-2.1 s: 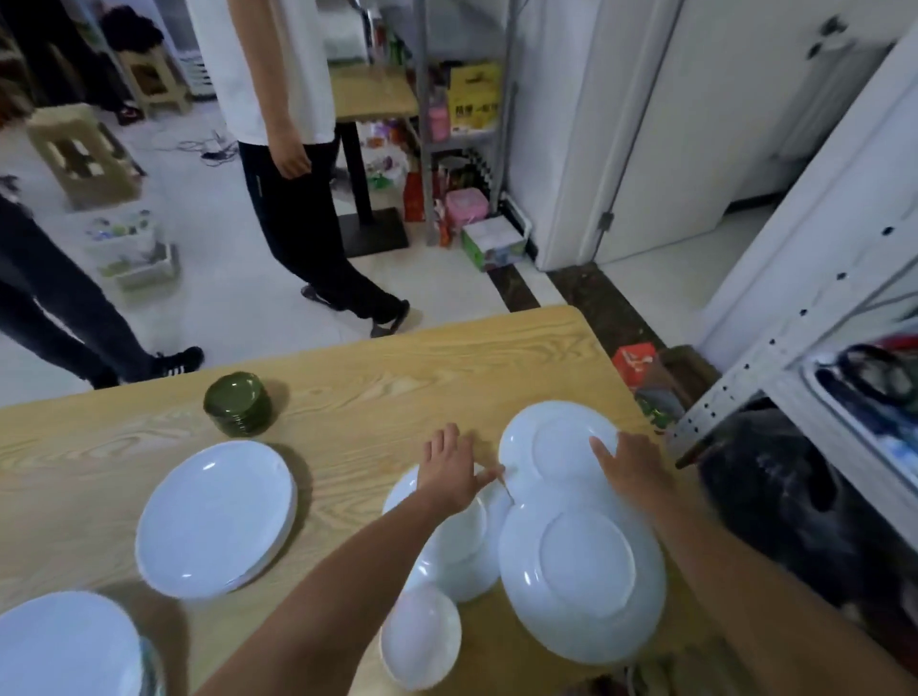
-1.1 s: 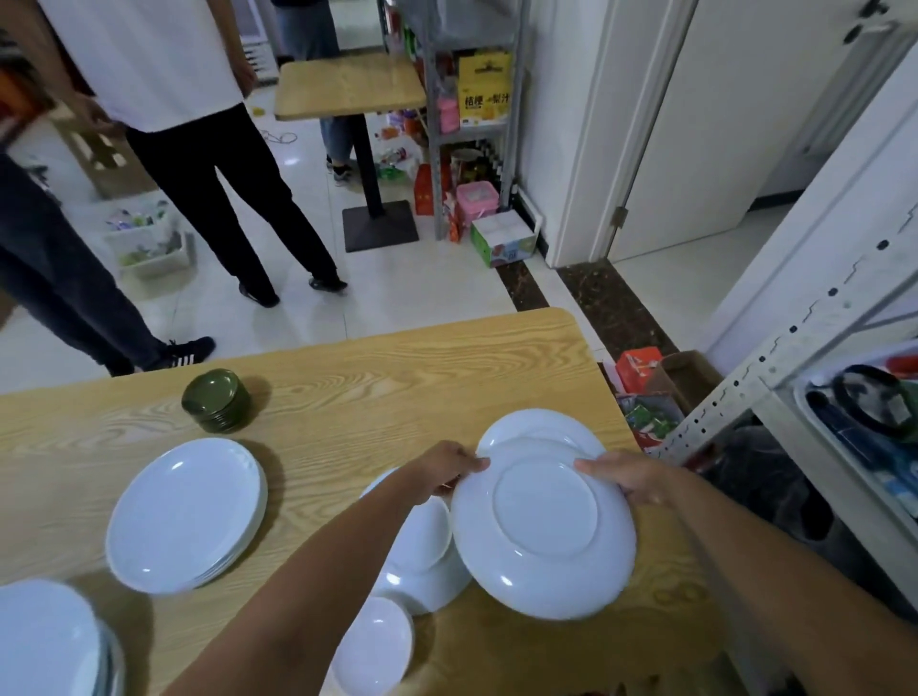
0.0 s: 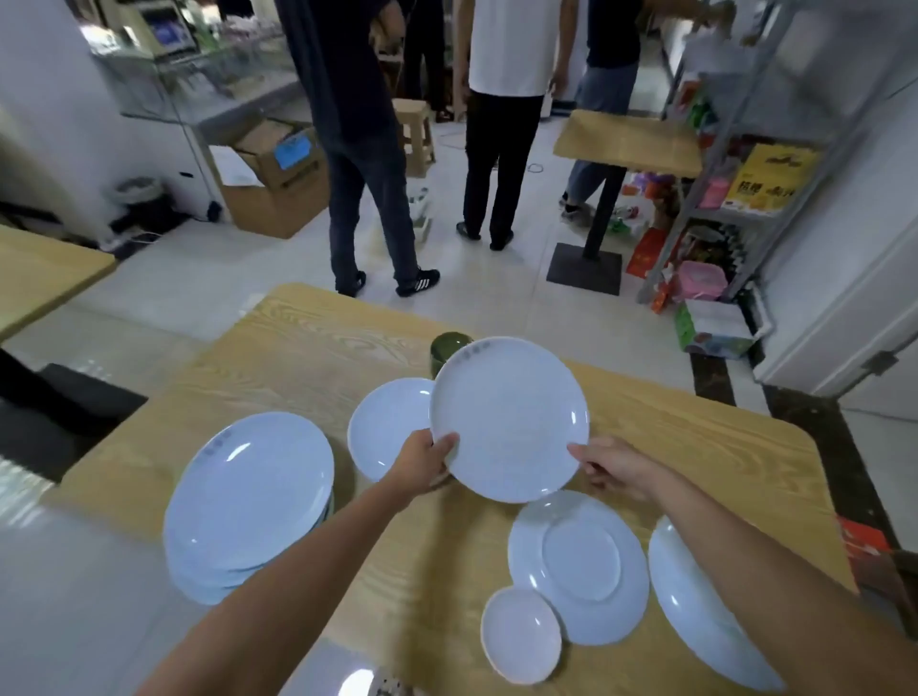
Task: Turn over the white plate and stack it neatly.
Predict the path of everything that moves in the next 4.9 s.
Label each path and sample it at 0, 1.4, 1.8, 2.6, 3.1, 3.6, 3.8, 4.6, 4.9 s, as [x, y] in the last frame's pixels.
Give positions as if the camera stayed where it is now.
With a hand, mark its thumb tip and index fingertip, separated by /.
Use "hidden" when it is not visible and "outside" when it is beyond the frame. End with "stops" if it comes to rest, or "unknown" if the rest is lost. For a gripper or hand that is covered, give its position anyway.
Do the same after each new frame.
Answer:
large white plate: [509, 419] [286, 478] [272, 478] stops
large white plate: [710, 610] [710, 610] [710, 610] [710, 610] [718, 591] [722, 594] [732, 587] [562, 471] [376, 447]
left hand: [453, 432]/[445, 459] [182, 470]/[179, 495] [311, 415]/[301, 384] [668, 535]/[656, 487] [679, 539]/[667, 541] [656, 532]/[673, 529] [664, 505]/[673, 522] [483, 410]/[491, 433] [294, 410]/[303, 430]
right hand: [567, 442]/[584, 463] [325, 452]/[341, 466] [426, 428]/[438, 435] [810, 618]/[836, 644] [802, 610]/[810, 640] [824, 609]/[815, 627] [851, 618]/[833, 629] [626, 440]/[608, 450] [441, 453]/[442, 461]

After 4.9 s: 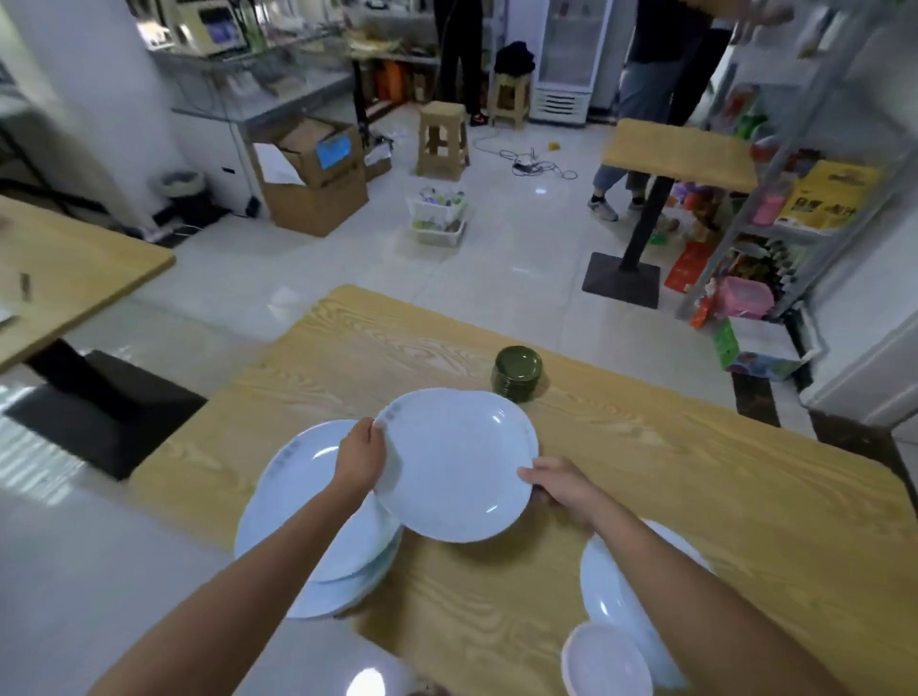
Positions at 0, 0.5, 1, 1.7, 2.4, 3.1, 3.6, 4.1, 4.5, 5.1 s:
large white plate: [455, 465] [342, 482] [340, 487] [328, 499] stops
medium white plate: [643, 596] [643, 596] [643, 596] [643, 596] [643, 596] [663, 568] [678, 547] [589, 477] [485, 432] [480, 435]
left hand: [374, 422]/[383, 443] [255, 472]/[258, 489] [255, 473]/[263, 484] [370, 433]/[362, 412] [600, 542]/[583, 526] unknown
right hand: [521, 475]/[526, 484] [410, 461]/[418, 476] [405, 458]/[416, 472] [496, 450]/[510, 472] [728, 606]/[726, 627] unknown

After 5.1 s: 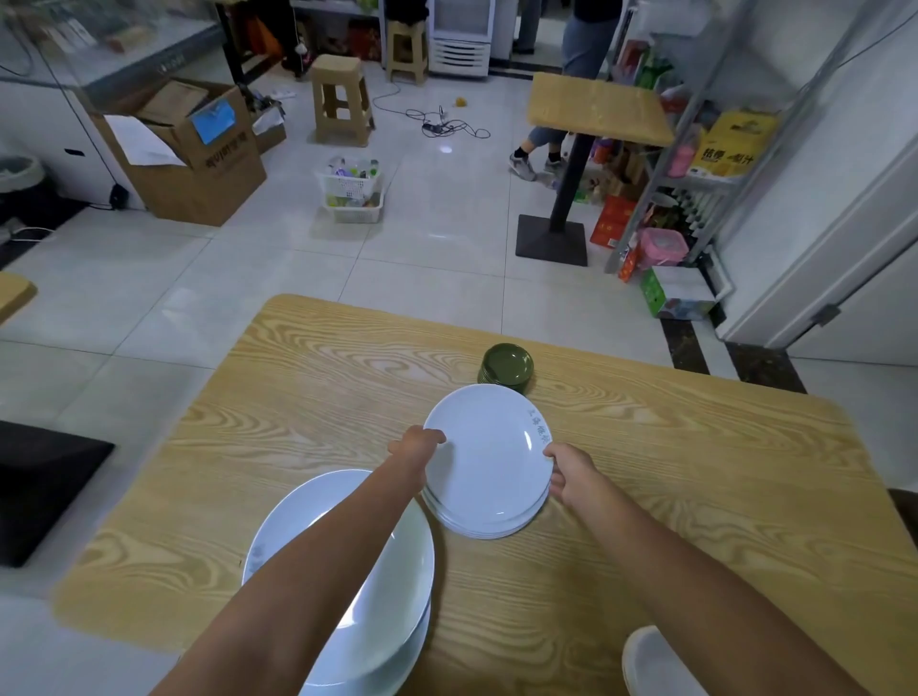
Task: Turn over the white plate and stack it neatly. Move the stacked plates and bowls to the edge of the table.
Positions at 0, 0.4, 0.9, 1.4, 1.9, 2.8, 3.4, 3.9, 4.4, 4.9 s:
left hand: [444, 440]/[433, 440] [446, 444]/[432, 443] [385, 430]/[365, 410] [235, 516]/[192, 473] [78, 489]/[56, 436] [88, 287]/[97, 248] [307, 235]/[334, 211] [407, 271]/[445, 262] [454, 304]/[488, 312] [400, 342]/[430, 367]
right hand: [541, 456]/[539, 453] [546, 459]/[541, 457] [555, 459]/[563, 463] [445, 458]/[456, 434] [282, 436]/[312, 416] [254, 335]/[283, 336] [344, 335]/[373, 350] [380, 370]/[401, 398] [377, 374]/[376, 409] [292, 381]/[274, 409]

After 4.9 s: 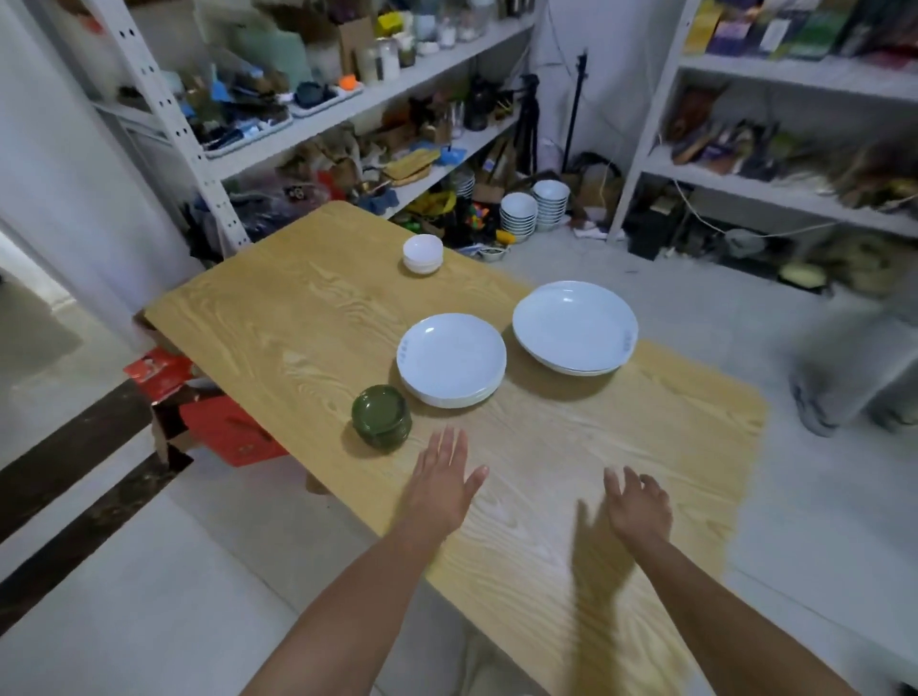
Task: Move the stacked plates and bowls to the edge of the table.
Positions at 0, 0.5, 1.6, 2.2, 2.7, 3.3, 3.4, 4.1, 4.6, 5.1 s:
large white plate: [575, 326] [575, 326] [583, 318] [599, 355] [617, 399] [605, 415] [600, 420] [549, 518] [556, 599] [612, 621]
stack of large white plates: [574, 334] [574, 334] [580, 324] [597, 359] [615, 402] [603, 417] [598, 422] [547, 519] [554, 600] [609, 624]
left hand: [481, 464]/[459, 428] [523, 363]/[503, 357] [530, 295]/[537, 294] [541, 341]/[552, 336] [570, 384]/[557, 384] [576, 379]/[548, 391] [567, 387]/[541, 400] [518, 471]/[505, 468] [529, 538]/[520, 525] [580, 537]/[583, 571]
right hand: [609, 475]/[626, 472] [615, 404]/[600, 423] [621, 336]/[628, 342] [644, 378]/[649, 373] [692, 405]/[669, 431] [668, 410]/[660, 413] [664, 410]/[653, 410] [622, 517]/[615, 522] [656, 624]/[634, 625] [715, 659]/[684, 654]

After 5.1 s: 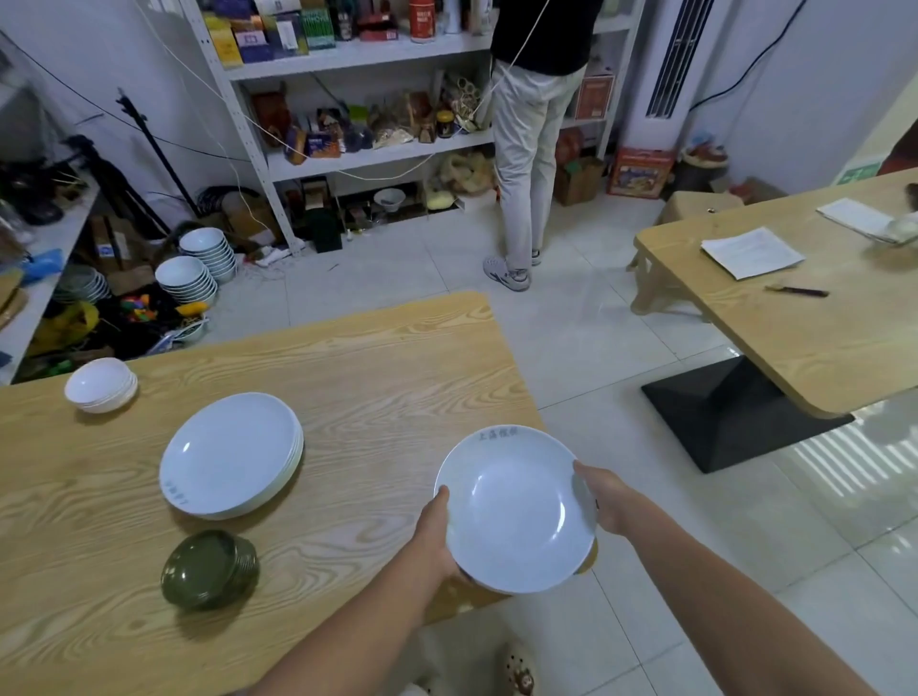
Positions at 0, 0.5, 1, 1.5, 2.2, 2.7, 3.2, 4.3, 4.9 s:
medium white plate: [229, 452] [229, 452] [229, 452] [229, 452] [229, 452] [229, 452] [229, 452] [255, 447] [311, 469]
stack of medium white plates: [234, 459] [234, 459] [234, 459] [234, 459] [234, 459] [234, 459] [234, 459] [259, 454] [313, 475]
left hand: [456, 480]/[476, 499] [444, 482]/[469, 499] [448, 485]/[470, 502] [454, 441]/[460, 455] [435, 477]/[445, 487] [431, 492]/[455, 501] [217, 456]/[222, 456] [181, 433]/[211, 449] [237, 447]/[264, 471]
right hand: [572, 464]/[560, 480] [564, 459]/[553, 477] [571, 466]/[562, 487] [574, 530]/[538, 543] [595, 458]/[573, 490] [563, 439]/[556, 471] [371, 424]/[390, 423] [299, 437]/[298, 454] [359, 462]/[352, 480]

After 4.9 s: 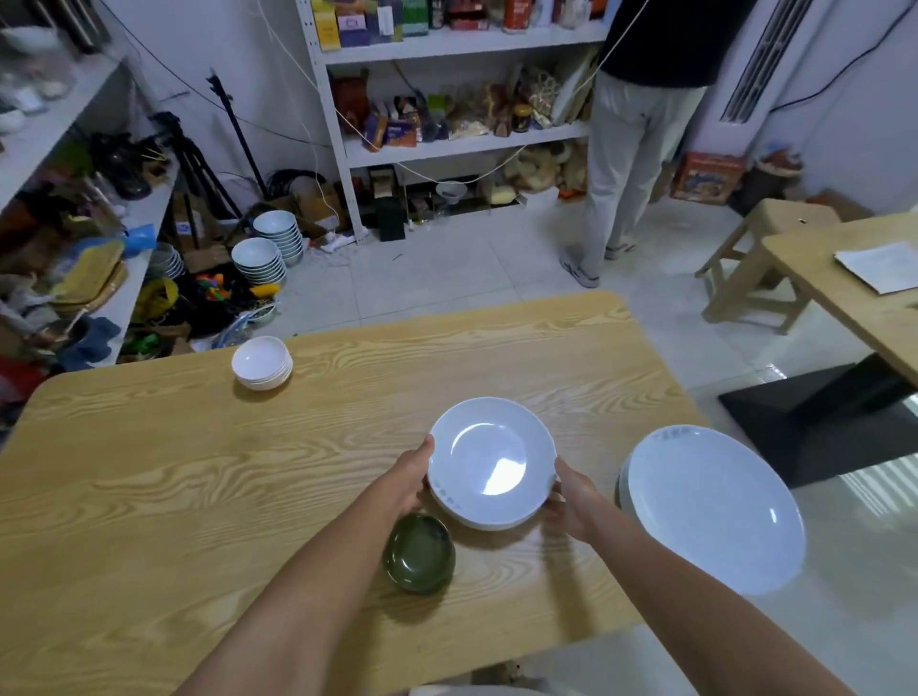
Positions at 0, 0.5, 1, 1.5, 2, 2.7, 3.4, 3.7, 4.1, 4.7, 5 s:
medium white plate: [492, 461] [522, 498] [559, 537] [561, 549] [555, 552] [556, 554] [553, 555] [552, 555] [558, 549] [558, 549] hidden
stack of medium white plates: [492, 466] [521, 503] [557, 542] [559, 555] [553, 556] [554, 558] [551, 559] [550, 560] [556, 554] [556, 554] hidden
left hand: [431, 434]/[447, 459] [485, 451]/[465, 479] [538, 490]/[493, 505] [549, 493]/[496, 510] [563, 450]/[545, 473] [503, 503]/[503, 512] [532, 456]/[540, 482] [536, 457]/[542, 485] [451, 423]/[439, 406] [236, 396]/[208, 371] [226, 379]/[198, 361]
right hand: [552, 458]/[535, 475] [580, 496]/[567, 520] [633, 540]/[616, 546] [660, 572]/[634, 570] [659, 583]/[590, 581] [648, 535]/[635, 555] [627, 571]/[593, 568] [629, 565]/[591, 562] [616, 523]/[623, 548] [305, 363]/[337, 349] [274, 366]/[314, 353]

